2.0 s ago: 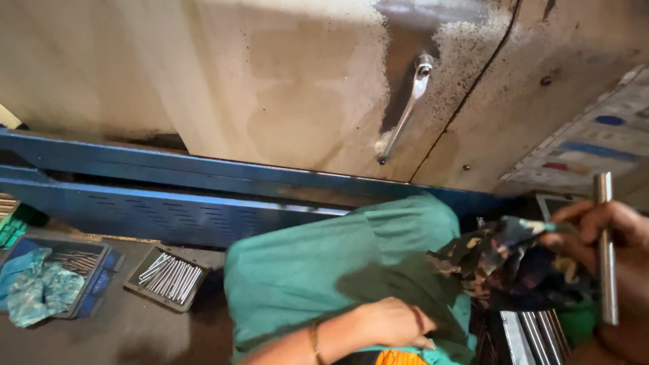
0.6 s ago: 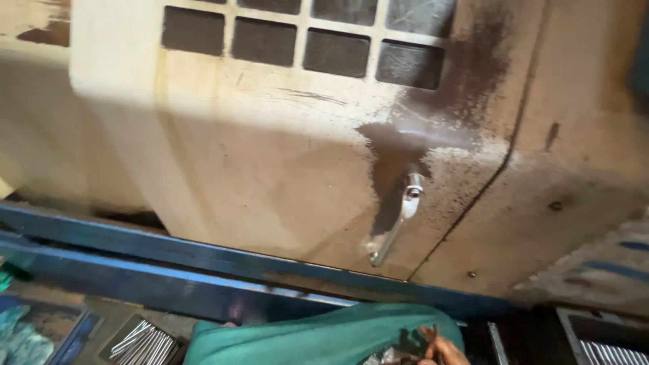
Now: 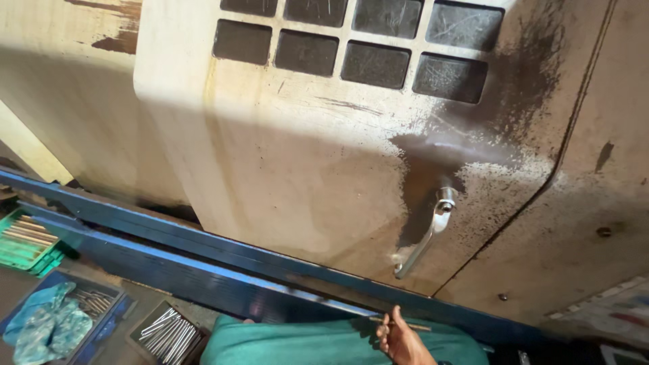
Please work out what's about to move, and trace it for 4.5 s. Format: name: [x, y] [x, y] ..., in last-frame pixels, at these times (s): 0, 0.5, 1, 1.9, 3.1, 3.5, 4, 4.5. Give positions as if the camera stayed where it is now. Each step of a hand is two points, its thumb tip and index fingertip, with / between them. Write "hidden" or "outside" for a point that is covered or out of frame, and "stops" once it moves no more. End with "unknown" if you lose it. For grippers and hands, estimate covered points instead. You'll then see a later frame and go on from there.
steel rod: [401, 323] [407, 316] [494, 316] [449, 194] [427, 224] [429, 229] [430, 237] [432, 246]
right hand: [396, 304]/[384, 316] [409, 301]/[391, 309] [493, 308]/[466, 294] [428, 197]/[429, 189] [403, 220]/[408, 204] [406, 221]/[413, 204] [402, 225]/[413, 216] [401, 232]/[412, 223]

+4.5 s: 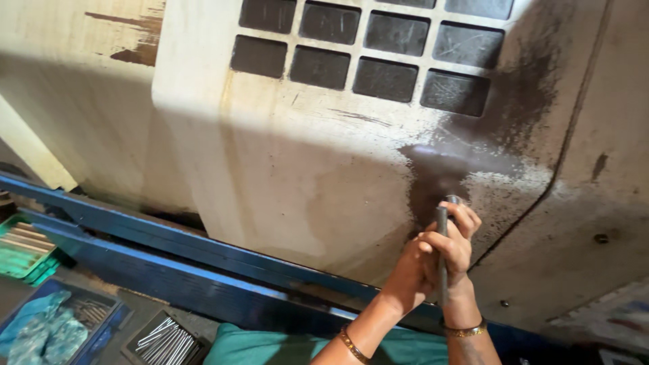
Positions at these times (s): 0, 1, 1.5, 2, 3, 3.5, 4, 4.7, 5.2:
steel rod: [442, 255] [537, 209] [544, 217] [533, 215] [528, 225] [538, 229] stops
left hand: [436, 239]/[452, 236] [431, 272]/[438, 250] [443, 264]/[447, 231] [476, 214]/[505, 191] [486, 229]/[509, 203] [492, 240]/[510, 220] [475, 248]/[499, 231] [482, 250]/[497, 239] [481, 250]/[496, 241]
right hand: [414, 242]/[424, 235] [520, 177]/[534, 168] [528, 186]/[534, 181] [519, 188]/[521, 188] [523, 187]/[525, 187] [527, 195]/[536, 194] stops

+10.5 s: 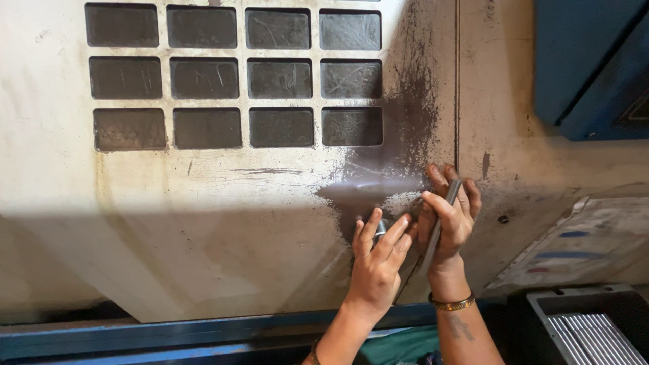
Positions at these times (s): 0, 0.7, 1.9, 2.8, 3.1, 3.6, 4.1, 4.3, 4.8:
steel rod: [439, 227] [438, 227] [437, 228] [443, 232] [442, 233] [468, 223] [490, 126] [485, 127] [480, 127]
left hand: [396, 246]/[412, 234] [391, 247]/[411, 233] [390, 251]/[411, 233] [387, 250]/[403, 228] [386, 255]/[402, 232] [379, 256]/[392, 234] [379, 263]/[376, 234] [378, 267]/[376, 240] [378, 269]/[376, 241]
right hand: [426, 198]/[425, 195] [425, 197]/[426, 196] [425, 194]/[427, 194] [427, 205]/[429, 203] [425, 206]/[429, 205] [438, 202]/[447, 197] [490, 92]/[469, 89] [456, 110]/[463, 93] [448, 111]/[455, 93]

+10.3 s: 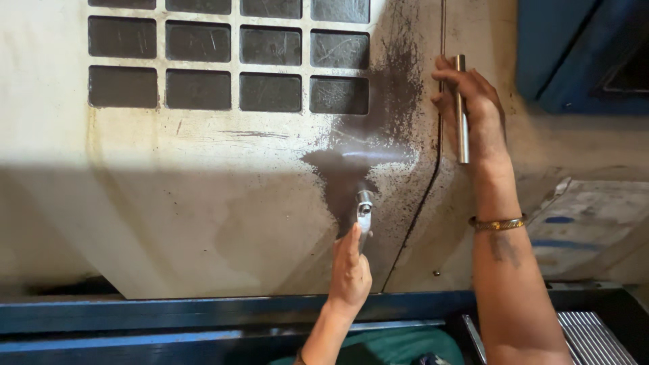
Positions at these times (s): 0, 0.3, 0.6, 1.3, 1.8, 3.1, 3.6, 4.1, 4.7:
steel rod: [461, 108] [463, 110] [462, 120] [491, 118] [501, 125] [314, 146] [299, 131] [301, 137] [293, 123]
cream sliding machine door with grid window and handle: [231, 134] [231, 134] [234, 148] [234, 143] [186, 136] outside outside stops
machined steel rod: hidden hidden hidden hidden hidden [282, 121] [285, 121] [307, 126] [315, 135]
left hand: [358, 254]/[356, 228] [364, 248]/[356, 217] [383, 232]/[377, 245] [378, 230]/[370, 241] [328, 220]/[321, 235] [165, 215]/[164, 223] stops
right hand: [436, 92]/[433, 71] [438, 93]/[439, 76] [443, 102]/[440, 87] [467, 100]/[471, 84] [482, 106]/[489, 92] [301, 127]/[292, 131] [294, 115]/[283, 114] [332, 116]/[306, 121] [309, 122]/[309, 122]

